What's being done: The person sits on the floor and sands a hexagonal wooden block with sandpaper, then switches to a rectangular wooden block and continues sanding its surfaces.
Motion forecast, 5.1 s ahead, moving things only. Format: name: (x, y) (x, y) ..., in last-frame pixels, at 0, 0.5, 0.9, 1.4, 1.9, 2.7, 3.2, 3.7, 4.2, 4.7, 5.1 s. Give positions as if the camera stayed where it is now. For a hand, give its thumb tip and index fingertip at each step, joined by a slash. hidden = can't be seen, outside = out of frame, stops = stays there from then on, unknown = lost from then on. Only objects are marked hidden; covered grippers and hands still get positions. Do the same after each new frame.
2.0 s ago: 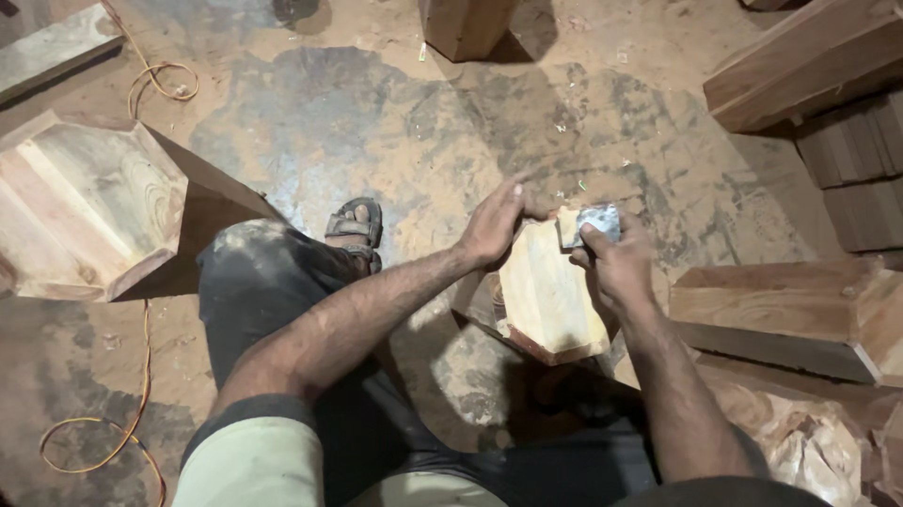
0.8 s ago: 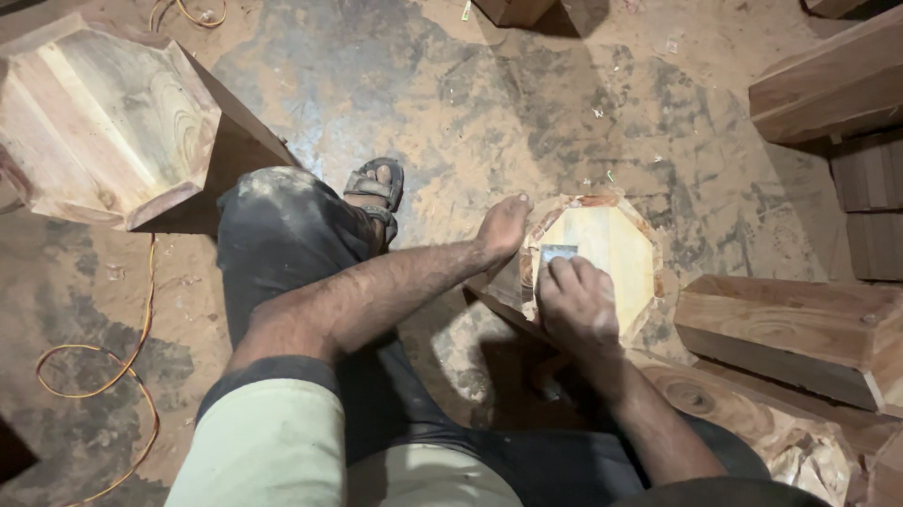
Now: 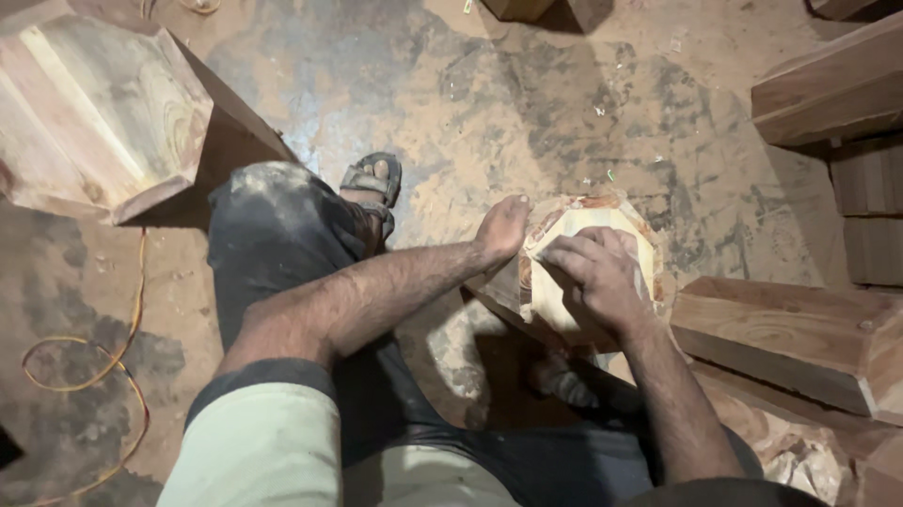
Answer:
small flat gray scraper with putty: (552, 259) (547, 256) (550, 263) (551, 266) (608, 216) (561, 275) (546, 283) (521, 303) (529, 296) (532, 275) (539, 290)
left hand: (525, 196)/(528, 210) (524, 197)/(528, 208) (525, 197)/(528, 208) (532, 205)/(541, 210) (526, 198)/(534, 206) (525, 185)/(524, 210) (543, 184)/(534, 196) (525, 180)/(522, 199) (532, 176)/(529, 190) (537, 178)/(535, 183) (536, 170)/(534, 183)
right hand: (556, 275)/(541, 255) (556, 278)/(539, 255) (552, 273)/(541, 259) (557, 271)/(538, 257) (615, 222)/(603, 205) (558, 280)/(553, 272) (551, 292)/(537, 280) (519, 317)/(518, 299) (538, 307)/(527, 294) (519, 312)/(527, 295) (539, 301)/(534, 290)

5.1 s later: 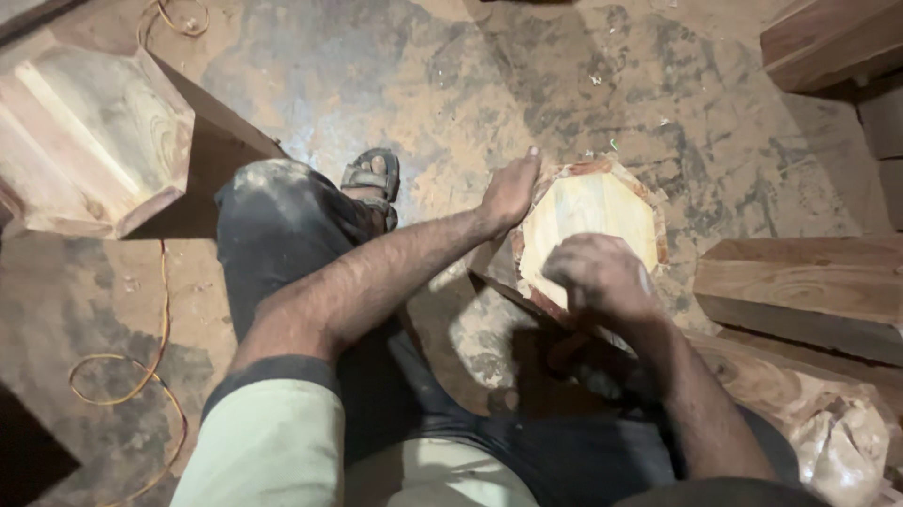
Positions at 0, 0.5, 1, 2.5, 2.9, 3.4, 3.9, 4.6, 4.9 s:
small flat gray scraper with putty: (553, 269) (541, 291) (540, 243) (562, 295) (547, 321) (577, 331) (596, 328) (591, 306) (567, 296)
left hand: (540, 153)/(540, 167) (525, 144)/(535, 166) (517, 138)/(553, 166) (562, 145)/(552, 165) (555, 151)/(546, 163) (555, 148)/(544, 164) (556, 147)/(543, 167) (561, 146)/(547, 168) (564, 144)/(552, 164)
right hand: (555, 280)/(549, 270) (546, 296)/(534, 282) (552, 247)/(535, 242) (567, 307)/(559, 283) (554, 345)/(555, 308) (569, 352)/(575, 316) (612, 344)/(598, 316) (585, 307)/(586, 299) (566, 295)/(568, 288)

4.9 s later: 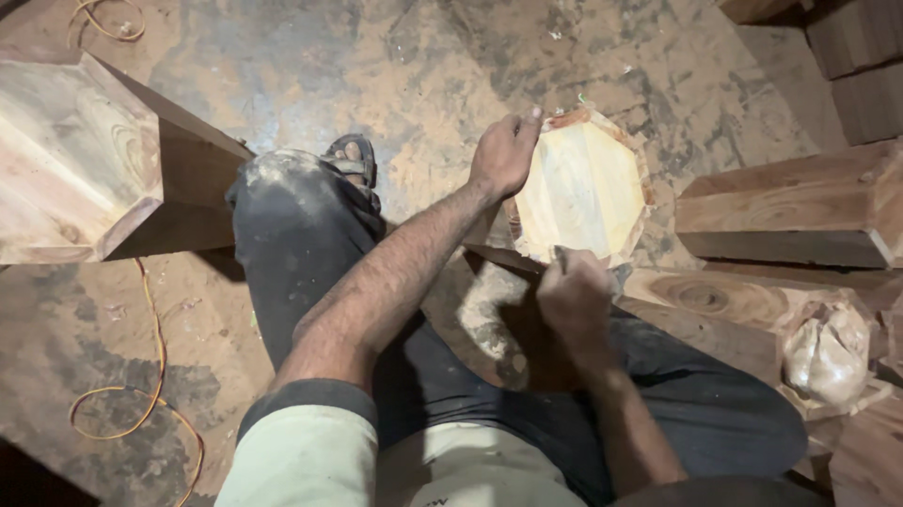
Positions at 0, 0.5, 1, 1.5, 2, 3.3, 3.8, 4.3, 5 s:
pale octagonal wooden block: (567, 193) (572, 190) (570, 192) (562, 196) (555, 199) (537, 200) (546, 200) (560, 203) (554, 201)
small flat gray scraper with putty: (562, 259) (569, 237) (578, 267) (618, 279) (579, 280) (577, 280) (625, 284) (588, 276) (546, 308)
left hand: (534, 112)/(525, 134) (540, 106)/(529, 124) (535, 108)/(523, 134) (517, 113)/(511, 133) (518, 126)/(507, 136) (497, 128)/(488, 133) (499, 142)/(486, 143) (503, 140)/(478, 156) (500, 138)/(477, 154)
right hand: (560, 258)/(561, 251) (574, 249)/(557, 229) (587, 290)/(567, 266) (618, 281)/(623, 275) (560, 286)/(575, 271) (580, 288)/(596, 274) (628, 288)/(634, 277) (600, 275)/(597, 273) (554, 307)/(547, 299)

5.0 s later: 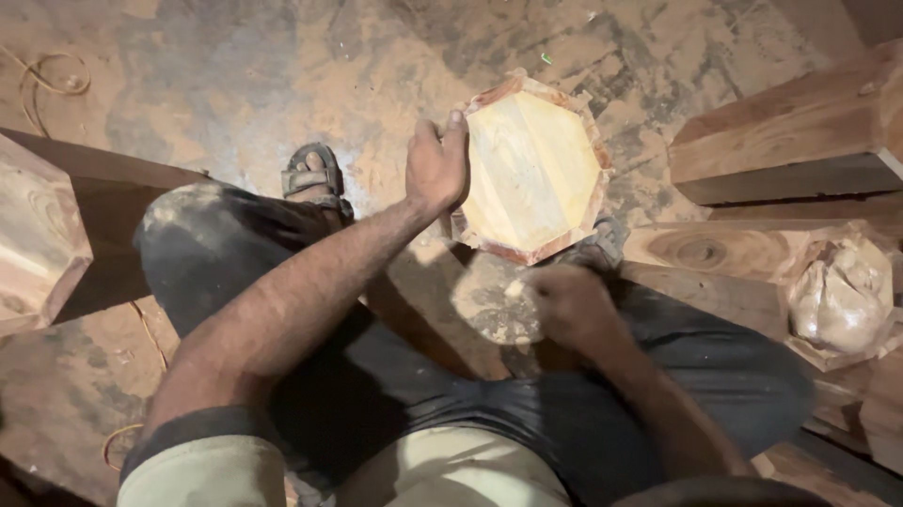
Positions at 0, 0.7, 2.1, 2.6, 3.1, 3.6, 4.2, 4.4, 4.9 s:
small flat gray scraper with putty: (528, 289) (595, 224) (561, 260) (590, 230) (577, 242) (561, 249) (537, 228) (538, 230) (530, 213)
left hand: (456, 116)/(440, 137) (435, 110)/(433, 139) (444, 111)/(444, 135) (448, 111)/(444, 140) (452, 110)/(446, 140) (450, 111)/(445, 142) (454, 113)/(447, 142) stops
right hand: (535, 287)/(528, 279) (603, 257)/(593, 229) (566, 275)/(560, 272) (598, 230)/(590, 217) (594, 250)/(561, 242) (564, 260)/(550, 249) (553, 271)/(541, 250) (557, 266)/(550, 248) (551, 235)/(532, 224)

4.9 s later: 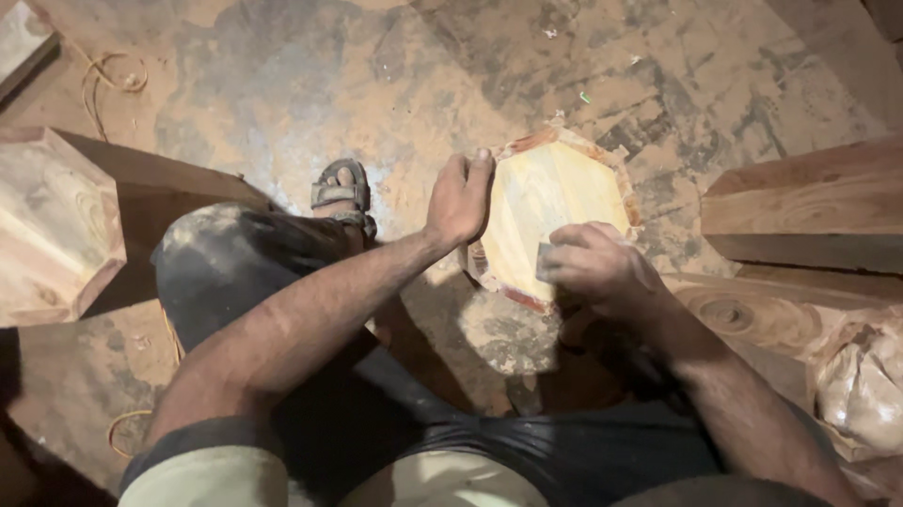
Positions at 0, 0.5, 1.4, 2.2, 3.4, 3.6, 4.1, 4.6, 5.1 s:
pale octagonal wooden block: (550, 220) (552, 220) (550, 225) (555, 225) (544, 223) (540, 226) (532, 231) (531, 228) (535, 219)
small flat gray scraper with putty: (547, 262) (540, 243) (521, 196) (518, 180) (559, 308) (668, 252) (645, 267) (659, 247) (658, 170)
left hand: (483, 155)/(474, 180) (482, 153)/(476, 176) (478, 155)/(478, 175) (483, 158)/(482, 177) (468, 161)/(472, 178) (456, 162)/(462, 181) (447, 162)/(452, 184) (447, 158)/(454, 186) (450, 128)/(477, 145)
right hand: (566, 288)/(547, 274) (552, 274)/(537, 256) (545, 216)/(520, 207) (537, 181)/(513, 166) (581, 319)/(558, 315) (657, 263)/(654, 248) (644, 276)/(644, 265) (659, 259)/(653, 239) (656, 171)/(655, 158)

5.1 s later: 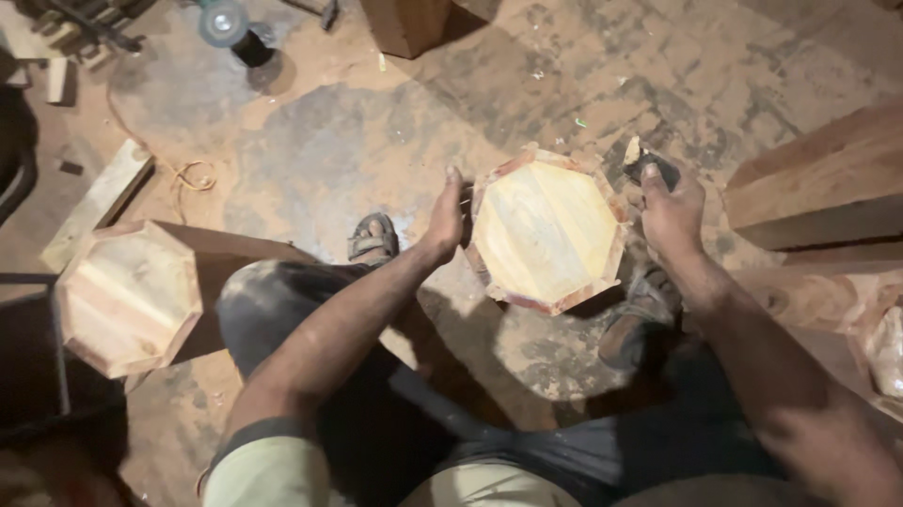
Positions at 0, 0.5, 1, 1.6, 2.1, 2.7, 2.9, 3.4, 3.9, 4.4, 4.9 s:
pale octagonal wooden block: (545, 232) (538, 228) (548, 222) (551, 225) (583, 210) (607, 208) (599, 210) (494, 241) (491, 239) stops
small flat gray scraper with putty: (650, 166) (568, 209) (494, 242) (636, 241) (683, 144) (765, 114) (763, 112) (637, 189) (633, 274) (605, 273) (597, 280)
left hand: (452, 165)/(482, 177) (429, 186)/(482, 188) (428, 194)/(480, 196) (471, 197)/(484, 194) (552, 151)/(560, 142) (484, 195)/(507, 204) (467, 195)/(492, 202) (415, 218)/(379, 235) (407, 218)/(376, 224) stops
right hand: (648, 168)/(646, 156) (565, 211)/(554, 202) (507, 248)/(501, 245) (627, 247)/(624, 235) (684, 149)/(677, 133) (762, 119)/(760, 103) (764, 117)/(755, 113) (646, 180)/(642, 173) (633, 276)/(634, 264) (609, 293)/(603, 265) (601, 296)/(595, 267)

